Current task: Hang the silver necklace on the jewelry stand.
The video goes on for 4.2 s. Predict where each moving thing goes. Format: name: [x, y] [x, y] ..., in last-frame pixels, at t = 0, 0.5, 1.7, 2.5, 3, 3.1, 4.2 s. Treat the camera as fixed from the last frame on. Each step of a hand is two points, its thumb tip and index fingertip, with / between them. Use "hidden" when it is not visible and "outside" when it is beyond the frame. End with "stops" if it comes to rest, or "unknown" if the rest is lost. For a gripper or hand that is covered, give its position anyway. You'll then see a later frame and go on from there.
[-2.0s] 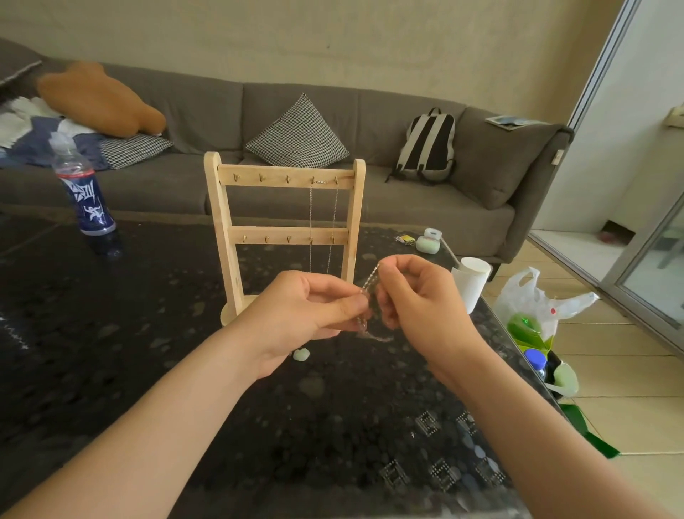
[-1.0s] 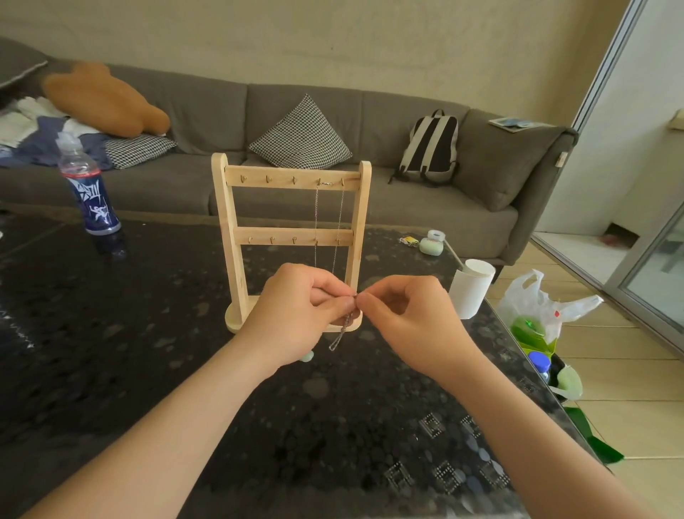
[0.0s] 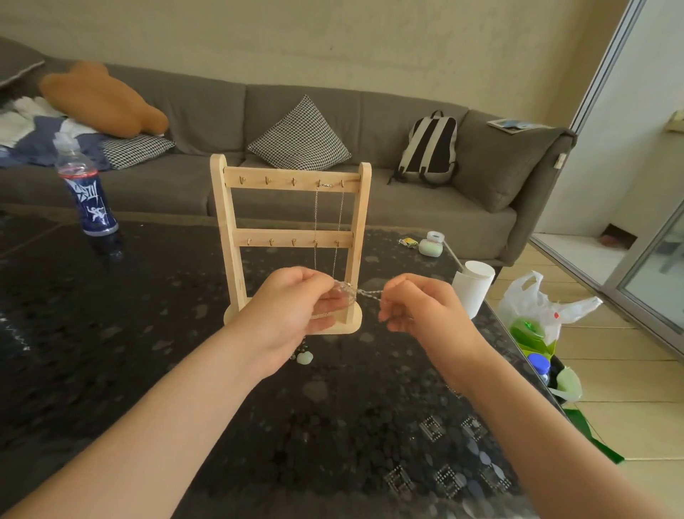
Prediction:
silver chain necklace: [355, 291] [372, 306] [352, 293] [351, 285] [364, 302] [364, 302] [357, 322]
left hand: [329, 281]/[337, 283] [365, 313]/[375, 310] [341, 280]/[350, 281] [344, 284]/[349, 275] [354, 289]/[357, 286] [349, 286]/[351, 283] [358, 286]/[363, 281]
right hand: [388, 293]/[380, 311] [394, 262]/[407, 274] [366, 288]/[352, 292] [368, 291]/[352, 283] [375, 293]/[369, 302] [383, 293]/[378, 303] [366, 302]/[365, 312]

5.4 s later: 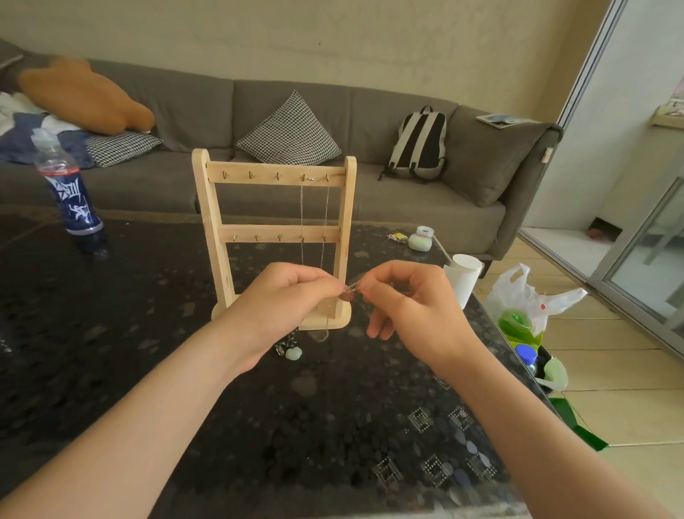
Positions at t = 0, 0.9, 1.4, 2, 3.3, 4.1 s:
silver chain necklace: [348, 291] [346, 322] [347, 325] [361, 301] [363, 317] [369, 318]
left hand: [340, 280]/[352, 296] [346, 286]/[359, 289] [347, 291]/[354, 287] [355, 281]/[359, 288] [352, 289]/[366, 289] [355, 291]/[362, 300]
right hand: [369, 284]/[363, 298] [370, 290]/[359, 289] [362, 293]/[358, 301] [366, 292]/[360, 303] [370, 297]/[362, 309] [375, 307]/[371, 325]

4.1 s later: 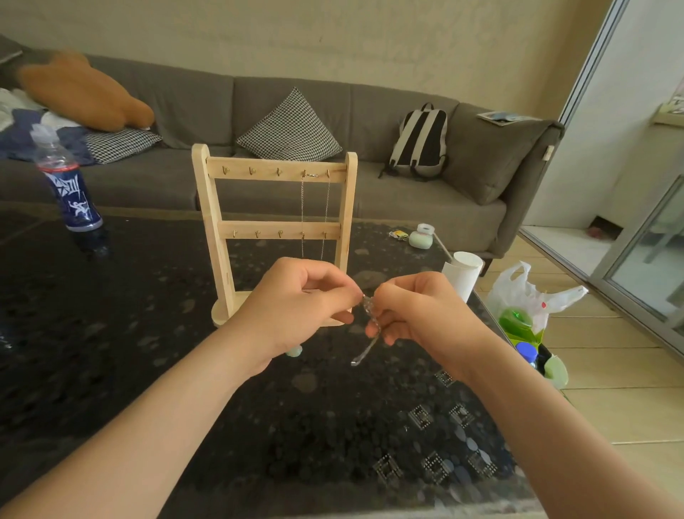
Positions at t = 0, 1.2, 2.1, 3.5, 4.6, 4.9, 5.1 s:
silver chain necklace: [370, 315] [343, 282] [340, 271] [360, 307] [357, 295] [345, 294] [356, 297]
left hand: [356, 288]/[363, 296] [330, 252]/[338, 274] [326, 254]/[331, 259] [363, 257]/[368, 257] [354, 265]/[367, 272] [358, 259]/[365, 260] [358, 262]/[364, 259]
right hand: [375, 303]/[371, 321] [359, 288]/[353, 283] [358, 263]/[344, 270] [370, 266]/[359, 277] [371, 269]/[382, 286] [368, 266]/[362, 275] [369, 265]/[365, 270]

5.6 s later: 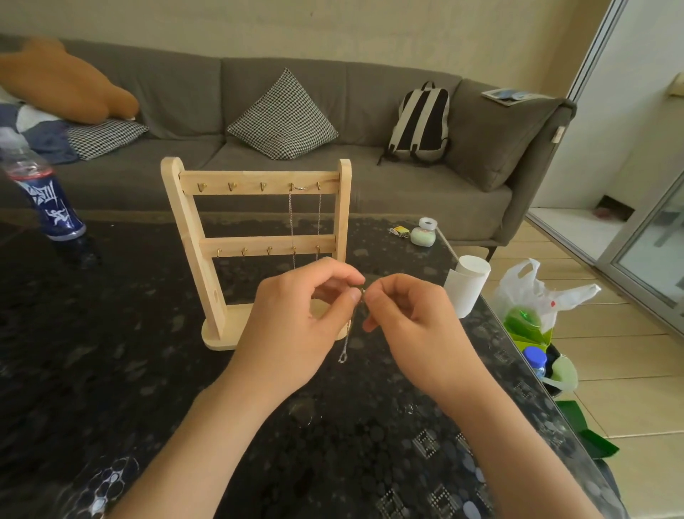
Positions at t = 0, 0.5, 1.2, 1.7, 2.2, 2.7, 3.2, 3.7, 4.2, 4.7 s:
silver chain necklace: [348, 326] [360, 309] [355, 300] [370, 325] [350, 340] [355, 341] [360, 302] [346, 292] [336, 308] [356, 298]
left hand: [358, 292]/[365, 281] [343, 275]/[354, 285] [307, 289]/[328, 284] [370, 305]/[372, 301] [356, 302]/[363, 301] [357, 310]/[365, 296] [353, 307]/[355, 298] [322, 286]/[325, 309] [325, 290]/[327, 284] [350, 301]/[355, 310]
right hand: [375, 287]/[364, 305] [380, 310]/[386, 339] [385, 292]/[377, 302] [383, 287]/[390, 313] [369, 305]/[361, 314] [369, 310]/[366, 321] [395, 295]/[396, 310] [378, 282]/[371, 308] [365, 313]/[358, 339] [383, 277]/[375, 292]

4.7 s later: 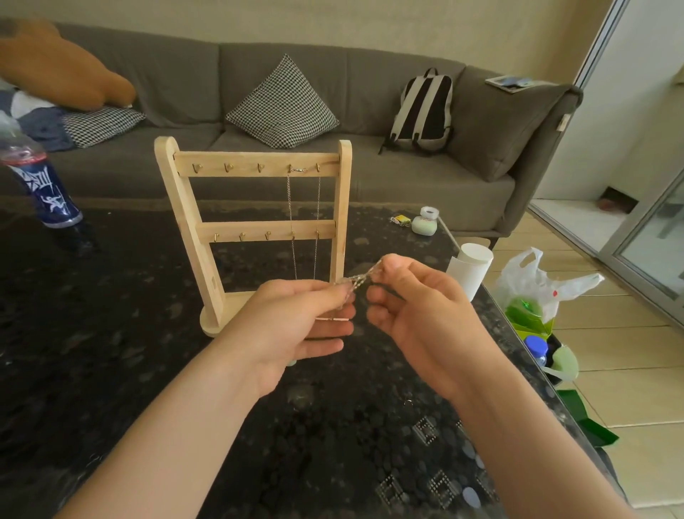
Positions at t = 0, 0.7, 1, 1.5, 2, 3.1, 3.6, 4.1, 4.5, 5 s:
silver chain necklace: [356, 282] [353, 309] [354, 291] [353, 293] [344, 269] [377, 313] [359, 330] [340, 348] [287, 320] [249, 250]
left hand: [350, 286]/[355, 295] [351, 268]/[360, 268] [349, 273]/[352, 269] [341, 275]/[348, 274] [284, 252]/[285, 272] [358, 303]/[347, 317] [363, 324]/[380, 279] [331, 268]/[333, 286] [278, 204]/[280, 210] [230, 160]/[226, 162]
right hand: [384, 261]/[376, 276] [359, 292]/[343, 298] [364, 289]/[355, 300] [381, 279]/[371, 297] [401, 270]/[388, 280] [409, 262]/[404, 236] [382, 303]/[363, 307] [361, 278]/[354, 286] [327, 218]/[320, 226] [283, 150]/[288, 163]

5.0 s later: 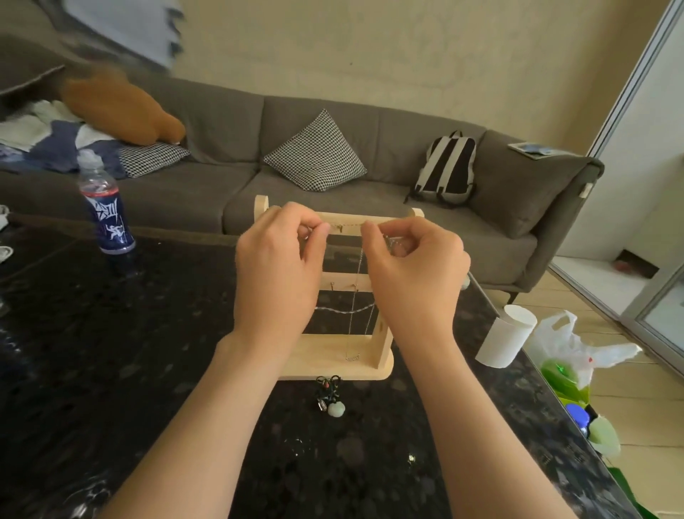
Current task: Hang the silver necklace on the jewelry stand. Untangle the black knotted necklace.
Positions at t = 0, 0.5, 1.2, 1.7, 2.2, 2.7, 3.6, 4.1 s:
silver chain necklace: [342, 308] [337, 279] stops
black cord necklace with jade pendant: [330, 397] [330, 397] [330, 397] [333, 409] [365, 346] [394, 329] [391, 332] [406, 336]
left hand: [323, 223]/[318, 225] [326, 242]/[324, 244] [324, 326]/[315, 345] [325, 404]/[328, 383] [361, 324]/[367, 339] [391, 338]/[402, 334] [389, 334]/[413, 312] [397, 331]/[419, 321]
right hand: [372, 218]/[372, 229] [349, 243]/[349, 254] [346, 339]/[343, 342] [341, 398]/[335, 396] [386, 331]/[371, 344] [431, 326]/[425, 309] [423, 355]/[417, 353] [454, 335]/[442, 351]

